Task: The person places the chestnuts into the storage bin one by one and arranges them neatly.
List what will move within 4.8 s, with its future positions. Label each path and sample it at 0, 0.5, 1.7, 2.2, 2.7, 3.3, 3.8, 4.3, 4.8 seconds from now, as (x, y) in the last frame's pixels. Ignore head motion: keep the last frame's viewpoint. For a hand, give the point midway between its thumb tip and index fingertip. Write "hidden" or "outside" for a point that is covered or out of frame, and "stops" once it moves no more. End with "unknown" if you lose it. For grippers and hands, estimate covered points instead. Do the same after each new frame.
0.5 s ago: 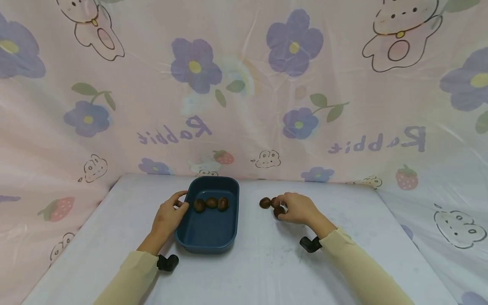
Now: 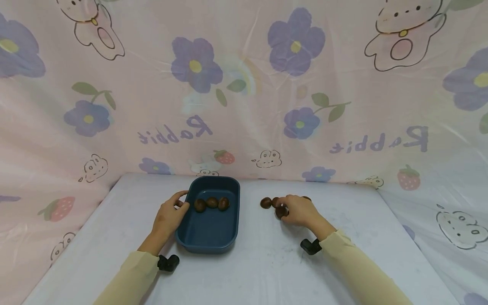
brown chestnut: (281, 212) (280, 212) (270, 208) (260, 203) (248, 202) (227, 205) (214, 210) (204, 215) (201, 214)
right hand: (283, 214) (283, 214) (271, 211) (262, 206) (249, 205) (228, 208) (213, 213) (204, 218) (200, 216)

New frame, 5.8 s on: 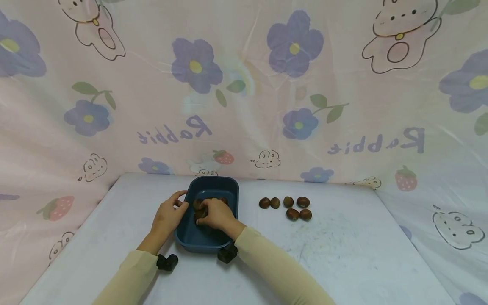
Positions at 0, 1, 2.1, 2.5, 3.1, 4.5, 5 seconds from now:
right hand: (200, 217) (201, 217) (200, 213) (203, 212) (216, 205) (260, 202) (265, 203)

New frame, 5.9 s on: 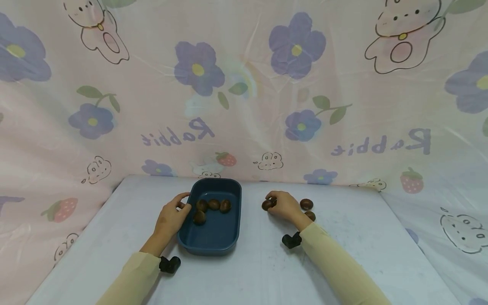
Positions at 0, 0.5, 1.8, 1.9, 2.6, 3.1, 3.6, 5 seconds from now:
brown chestnut: (267, 204) (267, 204) (254, 200) (251, 200) (236, 202) (223, 205) (214, 209) (211, 215)
right hand: (270, 207) (270, 208) (256, 202) (253, 202) (237, 204) (224, 208) (214, 213) (212, 216)

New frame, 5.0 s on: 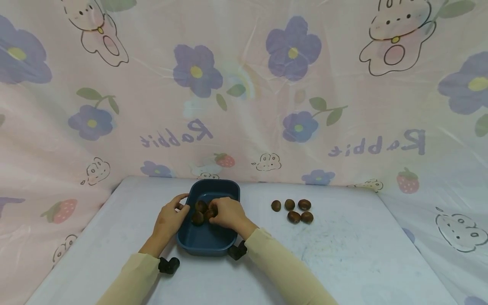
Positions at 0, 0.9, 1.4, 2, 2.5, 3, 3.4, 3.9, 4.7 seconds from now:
right hand: (211, 217) (214, 220) (213, 218) (215, 216) (213, 215) (209, 214) (216, 211) (236, 207) (270, 210)

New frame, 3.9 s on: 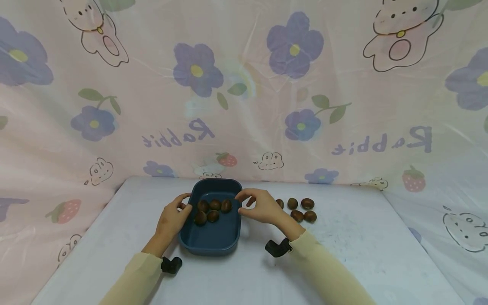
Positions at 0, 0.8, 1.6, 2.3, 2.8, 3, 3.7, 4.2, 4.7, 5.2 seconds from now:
brown chestnut: (297, 216) hidden (297, 215) (297, 215) (293, 214) (289, 213) (271, 210) (256, 210) (242, 209) (229, 206)
right hand: (238, 207) (273, 210) (295, 217) (298, 217) (294, 217) (289, 216) (272, 213) (256, 212) (241, 210) (229, 207)

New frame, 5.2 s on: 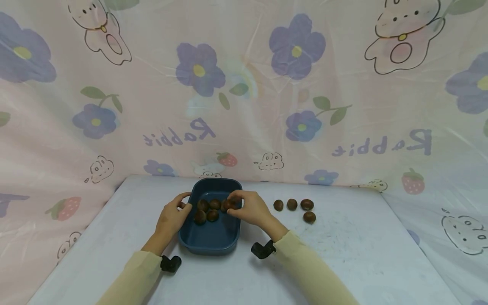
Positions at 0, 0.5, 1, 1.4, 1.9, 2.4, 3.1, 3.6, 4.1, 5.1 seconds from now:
brown chestnut: (230, 206) (225, 207) (226, 209) (225, 211) (225, 212) (225, 213) stops
right hand: (229, 207) (224, 209) (223, 212) (223, 213) (222, 215) (222, 216) (222, 217) (223, 217) (223, 216) (226, 209)

